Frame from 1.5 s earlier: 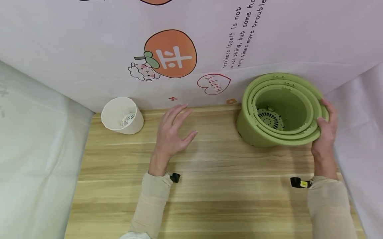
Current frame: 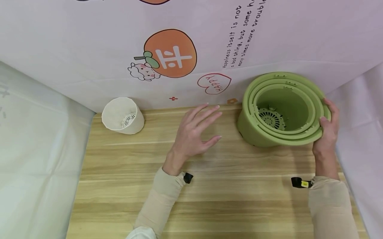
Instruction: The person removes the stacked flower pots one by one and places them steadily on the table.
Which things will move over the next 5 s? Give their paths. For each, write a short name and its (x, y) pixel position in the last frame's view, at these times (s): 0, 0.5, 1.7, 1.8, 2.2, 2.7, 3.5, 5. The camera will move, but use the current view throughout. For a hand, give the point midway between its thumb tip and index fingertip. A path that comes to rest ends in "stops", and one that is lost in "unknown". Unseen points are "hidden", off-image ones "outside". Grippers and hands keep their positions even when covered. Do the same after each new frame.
left hand: (225, 125) (235, 125) (250, 127) (252, 129) (259, 132) (265, 134) (270, 136) (278, 131)

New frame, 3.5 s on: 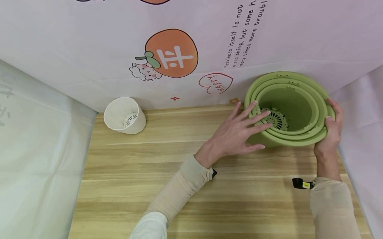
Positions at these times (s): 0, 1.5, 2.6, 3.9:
left hand: (272, 136) (281, 132) (281, 131) (284, 132)

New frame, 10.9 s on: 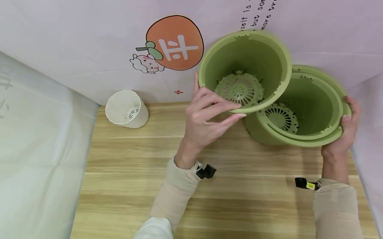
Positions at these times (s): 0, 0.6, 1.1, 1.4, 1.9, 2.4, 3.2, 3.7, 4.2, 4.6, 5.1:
small green plastic flower pot: (244, 74) (227, 80) (214, 85) (206, 89) (196, 93) (189, 97) (174, 104) (169, 106) (167, 109) stops
left hand: (244, 112) (229, 116) (219, 117) (214, 117) (205, 119) (199, 121) (185, 123) (180, 125) (178, 125) (175, 126) (175, 126)

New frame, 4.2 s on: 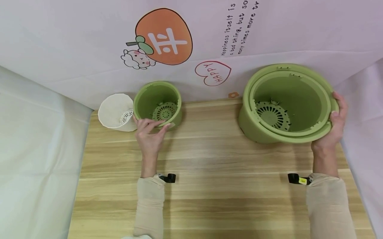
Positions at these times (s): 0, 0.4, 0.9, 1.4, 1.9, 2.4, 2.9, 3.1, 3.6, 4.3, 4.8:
left hand: (170, 123) (167, 124) (167, 124) (167, 124) (168, 123) (169, 122) (171, 117) (172, 116) (186, 114) (208, 115) (221, 117)

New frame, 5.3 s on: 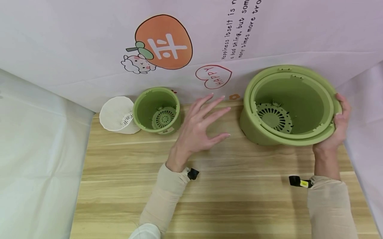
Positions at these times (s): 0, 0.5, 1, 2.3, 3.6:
left hand: (234, 122) (244, 123) (256, 126) (273, 130) (276, 128)

